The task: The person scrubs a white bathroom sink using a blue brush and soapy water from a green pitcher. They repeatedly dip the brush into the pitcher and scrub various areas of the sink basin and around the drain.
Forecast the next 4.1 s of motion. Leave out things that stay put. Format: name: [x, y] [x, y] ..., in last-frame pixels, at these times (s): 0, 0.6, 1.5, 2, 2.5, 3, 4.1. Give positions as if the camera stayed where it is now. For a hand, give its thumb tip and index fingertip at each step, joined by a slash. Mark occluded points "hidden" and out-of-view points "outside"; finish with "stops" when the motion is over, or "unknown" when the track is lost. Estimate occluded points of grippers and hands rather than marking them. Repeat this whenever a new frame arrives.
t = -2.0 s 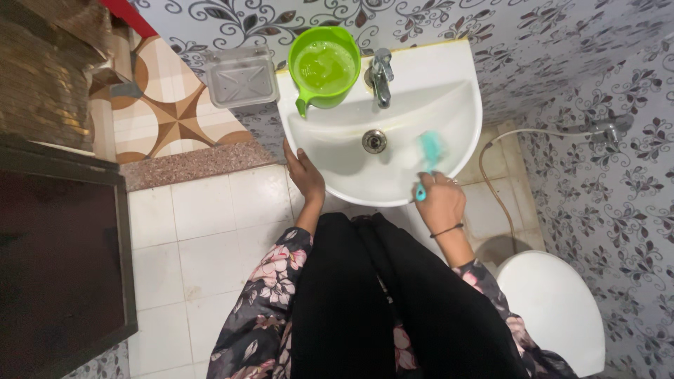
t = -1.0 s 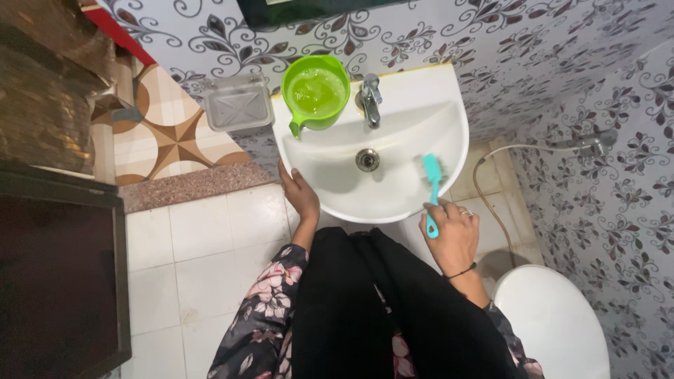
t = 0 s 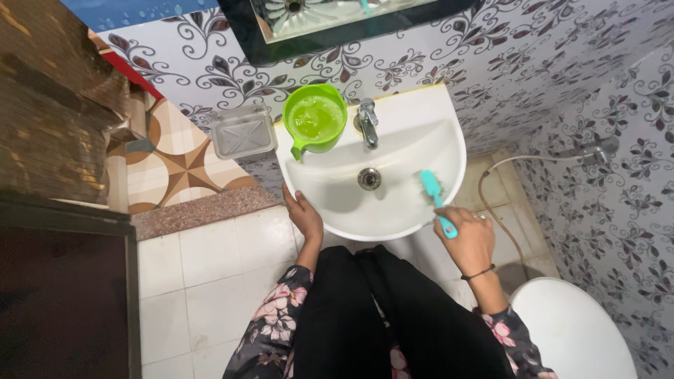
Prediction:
turquoise scrub brush: [438, 203] [408, 136] [439, 133] [335, 133] [335, 128] [428, 126] [409, 126]
right hand: [433, 226]/[436, 217] [417, 154]/[420, 141] [443, 141]/[446, 131] [344, 153]/[341, 141] [344, 149]/[342, 138] [432, 142]/[434, 130] [420, 140]/[423, 131]

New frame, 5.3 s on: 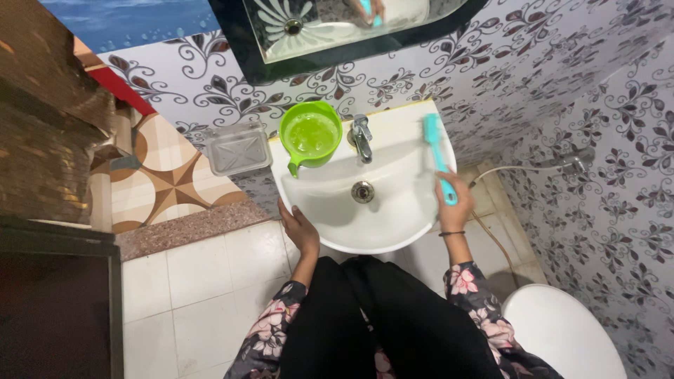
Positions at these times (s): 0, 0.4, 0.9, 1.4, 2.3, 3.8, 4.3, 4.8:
turquoise scrub brush: [439, 160] [409, 173] [438, 170] [440, 137] [445, 143] [403, 186] [407, 192] [416, 158]
right hand: [435, 183]/[438, 175] [423, 198]/[425, 188] [432, 193]/[436, 184] [424, 155]/[428, 147] [435, 164]/[439, 155] [407, 202]/[409, 194] [428, 186]/[424, 186] [445, 148]/[435, 155]

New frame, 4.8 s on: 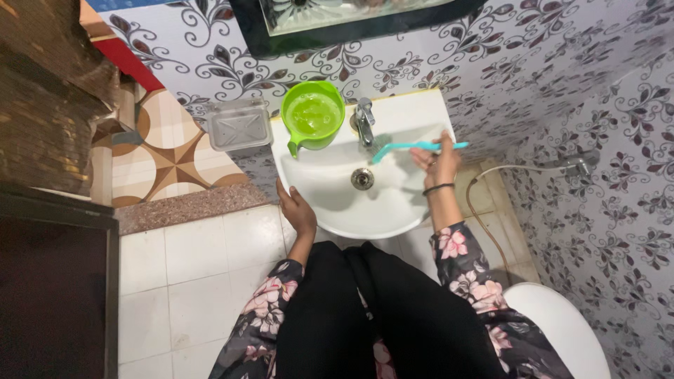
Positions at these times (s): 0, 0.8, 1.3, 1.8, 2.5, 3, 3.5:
turquoise scrub brush: [417, 145] [398, 154] [383, 158] [367, 165] [371, 166] [390, 159] [382, 151]
right hand: [447, 136]/[437, 143] [426, 143]/[419, 147] [411, 143]/[408, 149] [395, 146]/[391, 153] [398, 151]/[390, 156] [419, 147]/[410, 153] [406, 139]/[404, 145]

